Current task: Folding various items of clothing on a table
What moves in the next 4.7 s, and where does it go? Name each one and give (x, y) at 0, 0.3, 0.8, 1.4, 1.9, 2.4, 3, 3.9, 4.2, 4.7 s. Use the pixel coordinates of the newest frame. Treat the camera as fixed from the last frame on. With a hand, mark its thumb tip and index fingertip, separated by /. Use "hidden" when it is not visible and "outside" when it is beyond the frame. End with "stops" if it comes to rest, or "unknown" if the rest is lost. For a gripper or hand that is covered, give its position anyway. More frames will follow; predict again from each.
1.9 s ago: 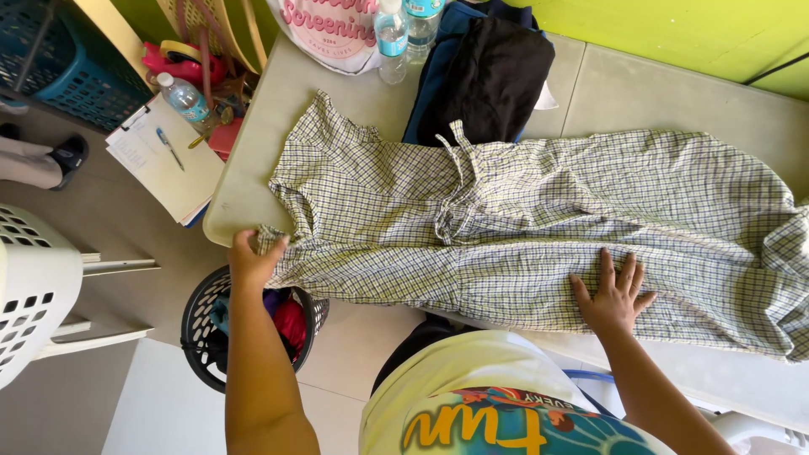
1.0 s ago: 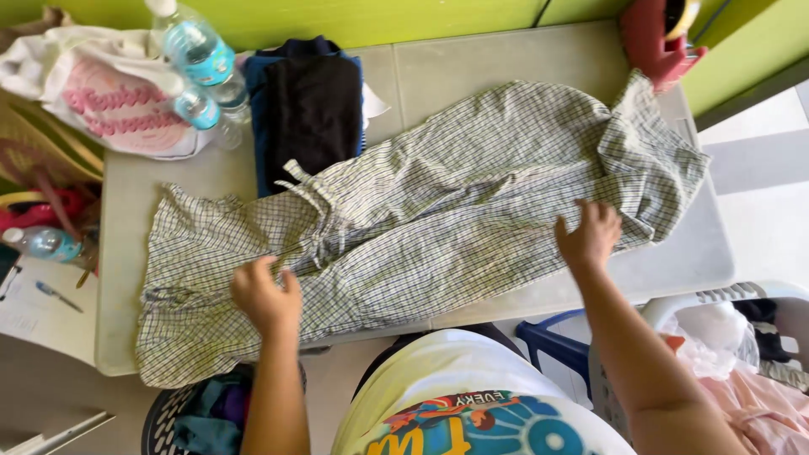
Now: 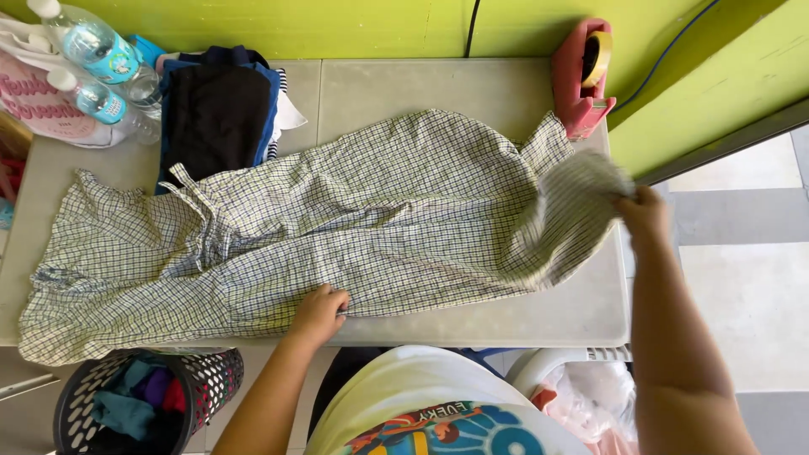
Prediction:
black and white checked dress: (341, 240) (348, 242) (337, 238) (330, 257) (328, 260) (325, 269) (335, 277) (336, 300) (335, 284) (316, 293)
left hand: (342, 318)/(342, 311) (348, 323)/(350, 317) (306, 314)/(295, 308) (273, 328)/(263, 331) (255, 198)/(257, 160) (251, 201)/(246, 186) (261, 289)/(250, 275) (185, 326)/(183, 303) (127, 259)/(121, 250) (156, 222)/(143, 220)
right hand: (613, 200)/(620, 200) (689, 221)/(719, 230) (537, 250)/(547, 241) (531, 291)/(538, 304) (535, 179)/(522, 158) (610, 207)/(605, 188) (646, 254)/(651, 237) (532, 258)/(540, 232) (300, 311)/(282, 280) (257, 329)/(249, 293)

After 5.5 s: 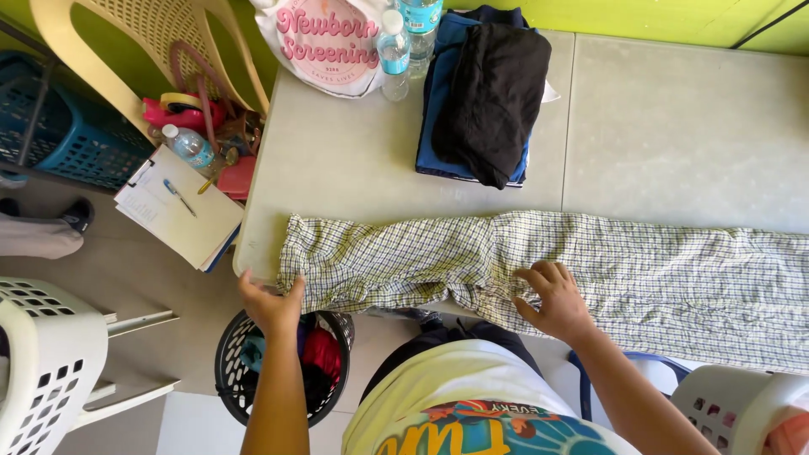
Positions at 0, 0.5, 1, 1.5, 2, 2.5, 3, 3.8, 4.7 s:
black and white checked dress: (544, 278) (552, 263) (620, 272) (657, 266) (651, 264) (669, 260) (764, 270) (714, 273) (734, 266)
left hand: (303, 277)/(251, 270) (292, 241)/(272, 246) (365, 200)/(359, 155) (597, 382)/(618, 356) (460, 239)/(463, 211) (464, 249)/(445, 228) (710, 352)/(741, 266) (603, 296)/(612, 249) (617, 299)/(624, 249)
right hand: (514, 301)/(515, 275) (466, 292)/(466, 252) (431, 295)/(420, 258) (634, 252)/(609, 246) (590, 271)/(610, 234) (539, 267)/(562, 237) (551, 283)/(542, 259) (575, 346)/(569, 347) (715, 274)/(720, 262)

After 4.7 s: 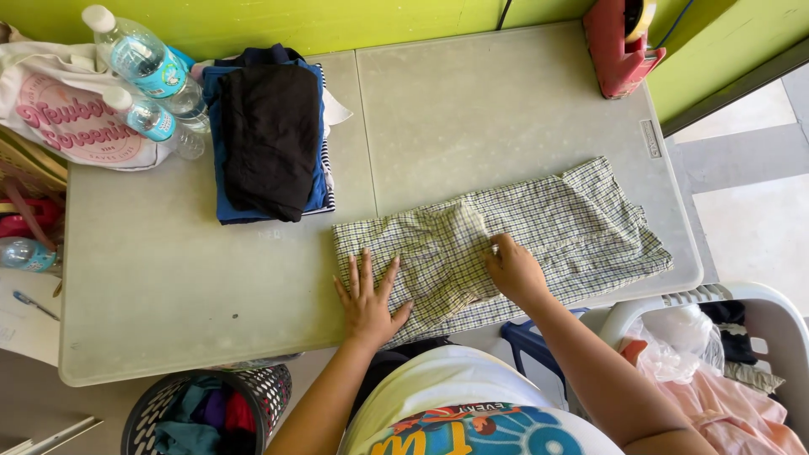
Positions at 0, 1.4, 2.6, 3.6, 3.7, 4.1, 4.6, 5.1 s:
black and white checked dress: (499, 246) (489, 252) (396, 272) (398, 270) (390, 270) (394, 279) (359, 268) (222, 126)
left hand: (410, 305)/(397, 259) (471, 306)/(480, 260) (353, 289)/(321, 259) (328, 277)/(322, 271) (328, 287)/(311, 275) (358, 344)/(350, 347) (307, 259)/(306, 251) (182, 151)/(150, 133)
right hand: (485, 258)/(492, 245) (612, 234)/(630, 239) (412, 283)/(403, 266) (383, 259)/(376, 243) (396, 240)/(384, 207) (413, 253)/(425, 223) (402, 272)/(406, 252) (275, 143)/(290, 133)

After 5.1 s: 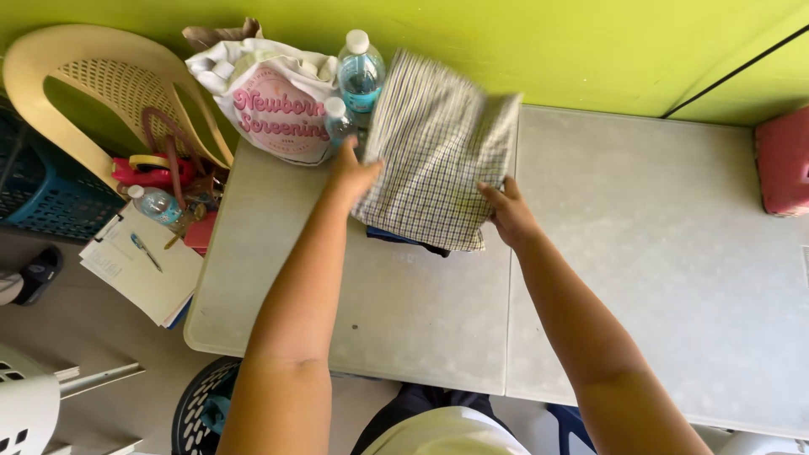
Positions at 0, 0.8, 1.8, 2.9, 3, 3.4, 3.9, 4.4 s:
black and white checked dress: (436, 154) (438, 169) (405, 158) stops
teal long-sleeved shirt: (212, 415) (212, 415) (212, 415) (212, 415) (212, 415) (219, 415) outside outside
left hand: (385, 164)/(357, 140) (390, 212)/(388, 170) outside outside outside outside outside outside
right hand: (479, 183)/(486, 175) (422, 229)/(459, 187) (427, 387)/(409, 383) (243, 433)/(253, 422) (222, 442)/(238, 424) (229, 432)/(232, 421) outside (136, 445)/(159, 447)

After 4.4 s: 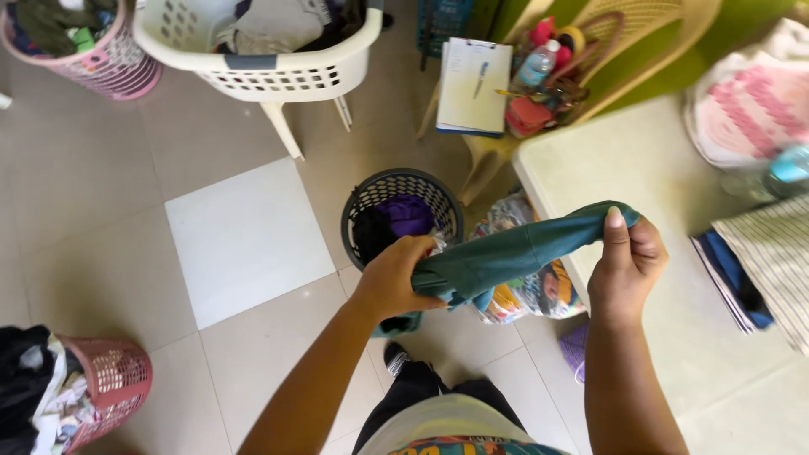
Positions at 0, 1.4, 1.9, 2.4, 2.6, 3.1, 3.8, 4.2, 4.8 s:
teal long-sleeved shirt: (518, 253) outside outside outside outside outside outside outside outside
left hand: (443, 306)/(437, 248) outside outside outside outside/(695, 426) (625, 363)/(633, 354) (761, 438)/(804, 437) (771, 376)/outside outside/(700, 452)
right hand: (615, 213)/(596, 226) outside outside outside outside outside outside outside outside

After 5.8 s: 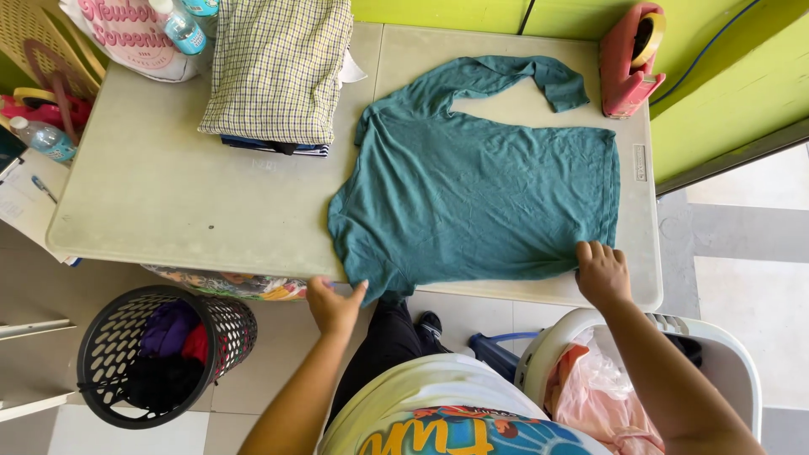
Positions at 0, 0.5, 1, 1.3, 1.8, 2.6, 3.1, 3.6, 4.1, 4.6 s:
teal long-sleeved shirt: (474, 190) (478, 195) (484, 178) (483, 180) (491, 184) (496, 187) (484, 186) (481, 195) (475, 198) (479, 201)
left hand: (363, 288)/(329, 281) (371, 310)/(367, 307) (373, 190)/(358, 175) (374, 206)/(357, 180) (371, 223)/(379, 196) (417, 111)/(408, 94) (395, 139)/(389, 127) (385, 171)/(380, 171) (398, 174)/(387, 159) (400, 187)/(393, 152)
right hand: (580, 268)/(582, 254) (617, 279)/(600, 273) (614, 228)/(619, 223) (609, 231)/(616, 232) (621, 246)/(628, 246) (609, 158)/(604, 143) (628, 184)/(628, 178) (634, 200)/(627, 193) (559, 154)/(558, 140) (514, 112)/(514, 104)

